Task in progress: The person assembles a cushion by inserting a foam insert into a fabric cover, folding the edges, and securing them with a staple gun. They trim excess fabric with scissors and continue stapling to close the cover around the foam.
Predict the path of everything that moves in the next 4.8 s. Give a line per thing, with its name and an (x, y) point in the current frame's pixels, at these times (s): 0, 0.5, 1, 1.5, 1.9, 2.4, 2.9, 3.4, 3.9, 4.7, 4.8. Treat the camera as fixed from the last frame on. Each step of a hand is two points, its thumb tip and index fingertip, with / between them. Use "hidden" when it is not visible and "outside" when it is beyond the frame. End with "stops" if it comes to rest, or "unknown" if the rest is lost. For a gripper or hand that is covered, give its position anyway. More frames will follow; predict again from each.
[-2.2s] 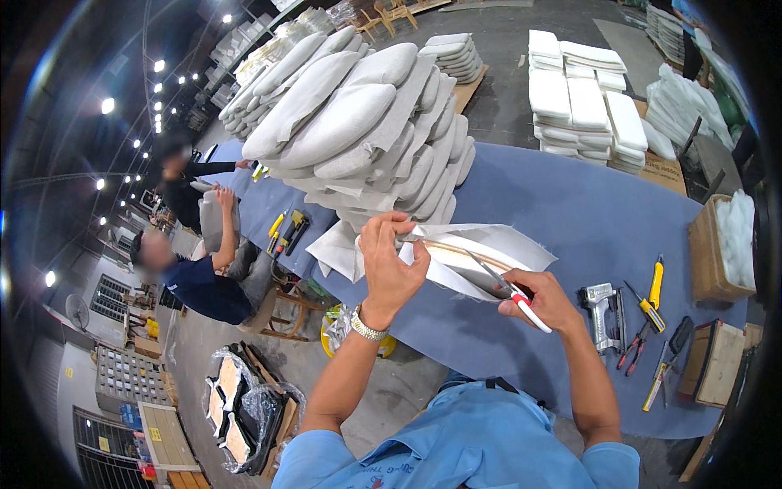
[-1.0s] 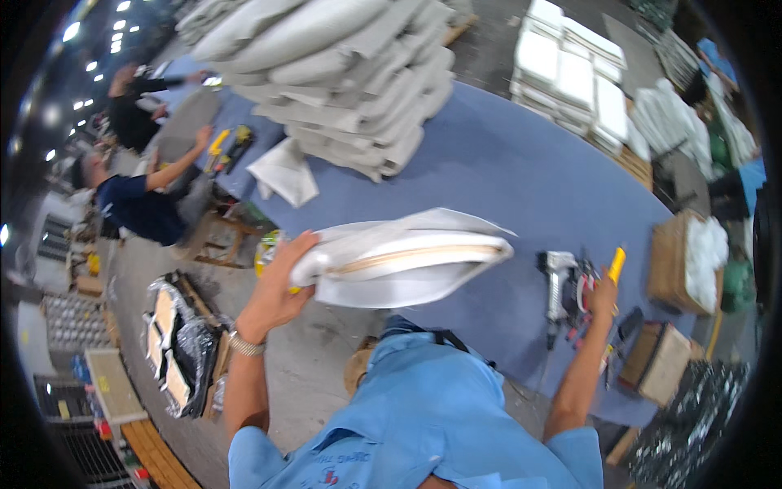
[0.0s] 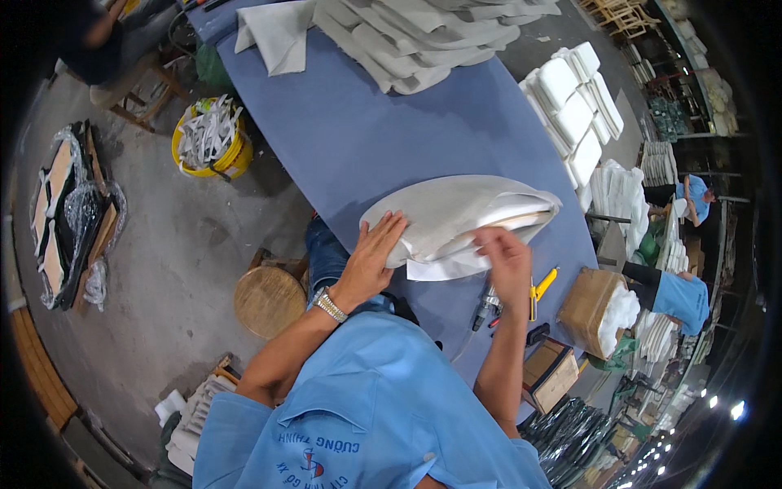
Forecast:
grey fabric-covered foam cushion: (458, 222) (452, 208) (457, 198) (465, 179) (457, 194) (464, 187) (463, 188) (454, 195) (454, 205) (455, 213) (454, 212)
silver pneumatic staple gun: (489, 303) (489, 303) (489, 303) (489, 303) (489, 303) (489, 303) (489, 303) (489, 303) (500, 264) (429, 280) (427, 278)
left hand: (390, 264)/(406, 217) (395, 250)/(387, 210) (388, 238)/(389, 202) (379, 224)/(387, 192) (372, 234)/(357, 184) unknown
right hand: (483, 237)/(480, 230) (402, 230)/(418, 230) (411, 212)/(411, 240) (400, 212)/(397, 234) (398, 226)/(389, 244) (395, 219)/(388, 237) (394, 218)/(385, 235) (375, 233)/(365, 236) (484, 281)/(503, 276) (412, 307)/(421, 289) (412, 307)/(421, 290)

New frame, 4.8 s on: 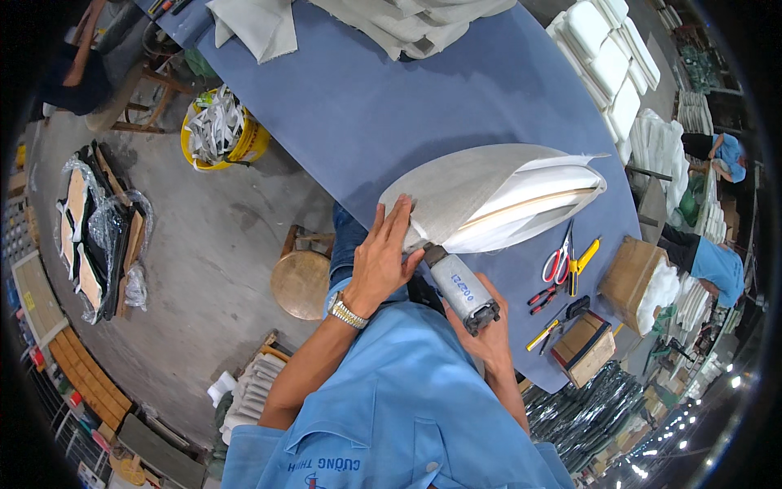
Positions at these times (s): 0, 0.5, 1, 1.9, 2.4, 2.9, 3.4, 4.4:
grey fabric-covered foam cushion: (491, 198) (490, 200) (488, 197) (495, 192) (500, 191) (484, 196) (565, 198) (542, 192)
red and white scissors: (561, 257) (561, 257) (561, 257) (561, 257) (561, 257) (561, 257) (545, 249) (592, 281)
silver pneumatic staple gun: (461, 289) (451, 292) (438, 286) (429, 280) (442, 291) (483, 246) (475, 254) (475, 254)
left hand: (416, 251)/(406, 197) (411, 260)/(406, 200) (395, 254)/(393, 191) (388, 247)/(406, 194) (390, 234)/(405, 185) (341, 118)/(418, 52) (566, 114)/(555, 48) (494, 154)/(554, 94)
right hand: (446, 309)/(455, 289) (439, 317)/(446, 282) (424, 303)/(433, 264) (418, 302)/(427, 262) (439, 312)/(447, 269) (471, 261)/(485, 247) (540, 253)/(552, 244) (525, 289)/(509, 224)

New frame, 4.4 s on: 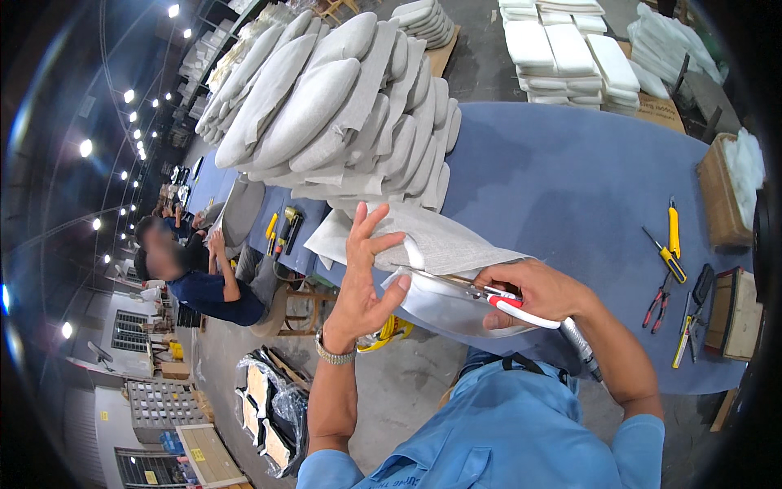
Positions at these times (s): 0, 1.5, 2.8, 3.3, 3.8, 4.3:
grey fabric-covered foam cushion: (455, 271) (456, 250) (480, 215) (477, 205) (500, 205) (530, 216)
red and white scissors: (499, 297) (498, 287) (517, 237) (560, 266) (554, 220) (569, 113)
left hand: (404, 279)/(401, 235) (417, 254)/(415, 249) (436, 156)/(434, 154) (429, 198)/(419, 194) (469, 214)/(473, 224) (523, 285)/(511, 259)
right hand: (479, 329)/(480, 295) (483, 312)/(486, 287) (495, 245)/(501, 212) (546, 262)/(547, 254) (548, 212)/(546, 219) (550, 117)/(555, 101)

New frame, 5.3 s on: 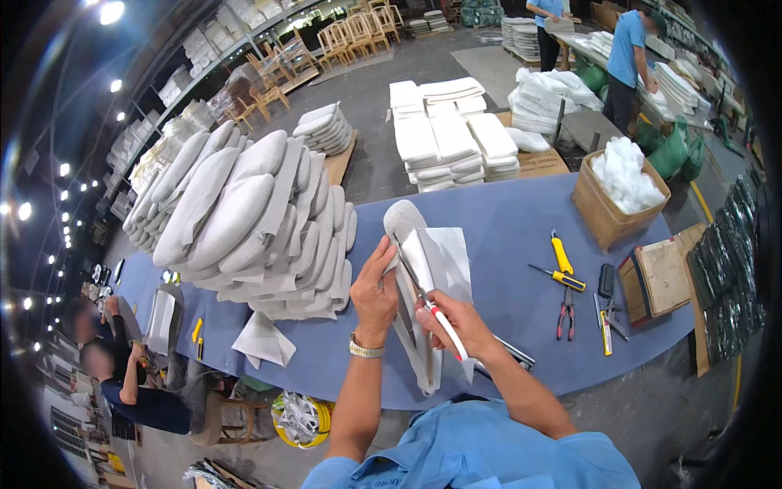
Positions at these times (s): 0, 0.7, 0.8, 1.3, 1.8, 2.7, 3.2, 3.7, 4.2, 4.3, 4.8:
grey fabric-covered foam cushion: (425, 287) (415, 294) (414, 295) (413, 296) (409, 300) (407, 299) (404, 299) (406, 299) (407, 300) (408, 299) (396, 291)
red and white scissors: (430, 306) (423, 302) (424, 303) (428, 306) (424, 315) (419, 322) (418, 321) (419, 321) (420, 317) (425, 316) (521, 327)
left hand: (390, 266)/(394, 246) (380, 274)/(382, 255) (381, 275)/(383, 256) (381, 281)/(385, 267) (376, 292)/(380, 285) (363, 295)/(366, 292) (360, 297)/(363, 294) (361, 296)/(361, 296) (359, 272)/(365, 244) (364, 263)/(369, 235) (332, 195)/(356, 214)
right hand: (418, 312)/(421, 311) (407, 306)/(415, 312) (408, 306)/(417, 313) (413, 311)/(418, 318) (409, 326)/(416, 324) (405, 331)/(410, 333) (404, 329)/(409, 329) (398, 332)/(409, 330) (407, 326)/(413, 328) (411, 325)/(414, 327) (519, 332)/(523, 312)

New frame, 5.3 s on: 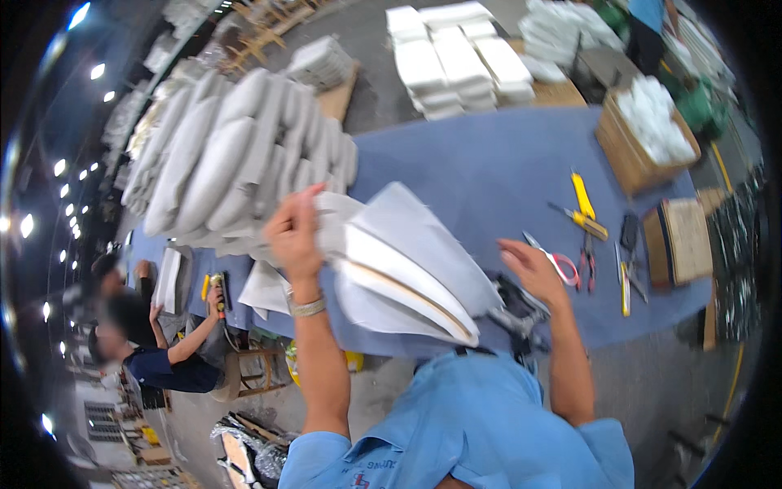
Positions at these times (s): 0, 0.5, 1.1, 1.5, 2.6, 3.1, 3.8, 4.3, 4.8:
grey fabric-covered foam cushion: (401, 267) (374, 348) (380, 291) (363, 293) (400, 250) (417, 320) (426, 324) (431, 328) (431, 329)
left hand: (307, 194)/(317, 185) (249, 363)/(256, 351) (332, 335)/(341, 328) (372, 302)/(354, 247) (382, 258)/(364, 209) (419, 324)/(405, 281) (440, 267)/(445, 253) (448, 287)/(450, 256) (454, 294)/(451, 254)
right hand: (505, 257)/(500, 244) (454, 285)/(451, 292) (403, 208)/(399, 213) (318, 251)/(321, 207) (401, 185)/(407, 187) (453, 258)/(452, 266) (451, 282)/(459, 267) (458, 278)/(466, 269) (463, 269)/(471, 255)

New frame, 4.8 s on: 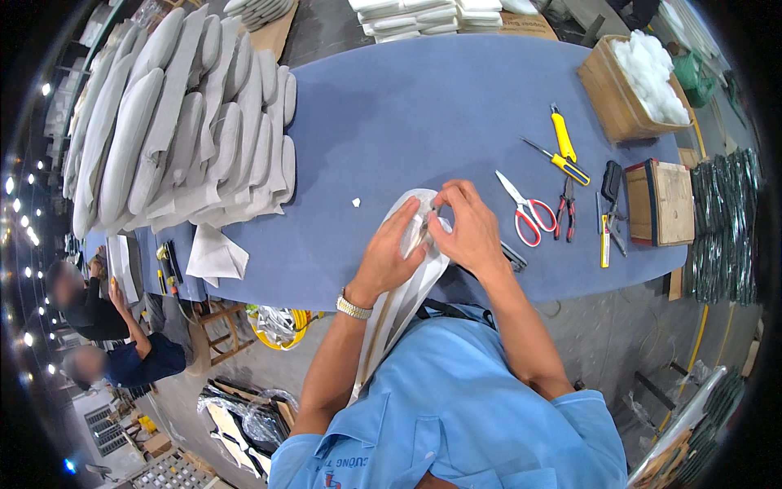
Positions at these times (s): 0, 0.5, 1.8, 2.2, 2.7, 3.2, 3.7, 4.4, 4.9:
grey fabric-covered foam cushion: (398, 291) (395, 288) (388, 278) (378, 282) (370, 285) (378, 282) (383, 279) (389, 271) (388, 266)
silver pneumatic staple gun: (511, 259) (511, 259) (511, 259) (511, 259) (511, 259) (511, 259) (511, 259) (486, 243) (465, 248)
left hand: (421, 246)/(416, 201) (431, 251)/(421, 203) (425, 249)/(429, 215) (404, 227)/(410, 203) (419, 191)/(430, 179) (421, 221)/(419, 186) (420, 233)/(408, 191) (428, 239)/(413, 197) (421, 247)/(416, 198)
right hand: (431, 218)/(441, 201) (434, 223)/(439, 209) (437, 236)/(445, 235) (427, 233)/(434, 231) (419, 229)/(427, 227) (423, 237)/(429, 231) (434, 252)/(435, 228) (469, 267)/(479, 225) (457, 278)/(457, 230)

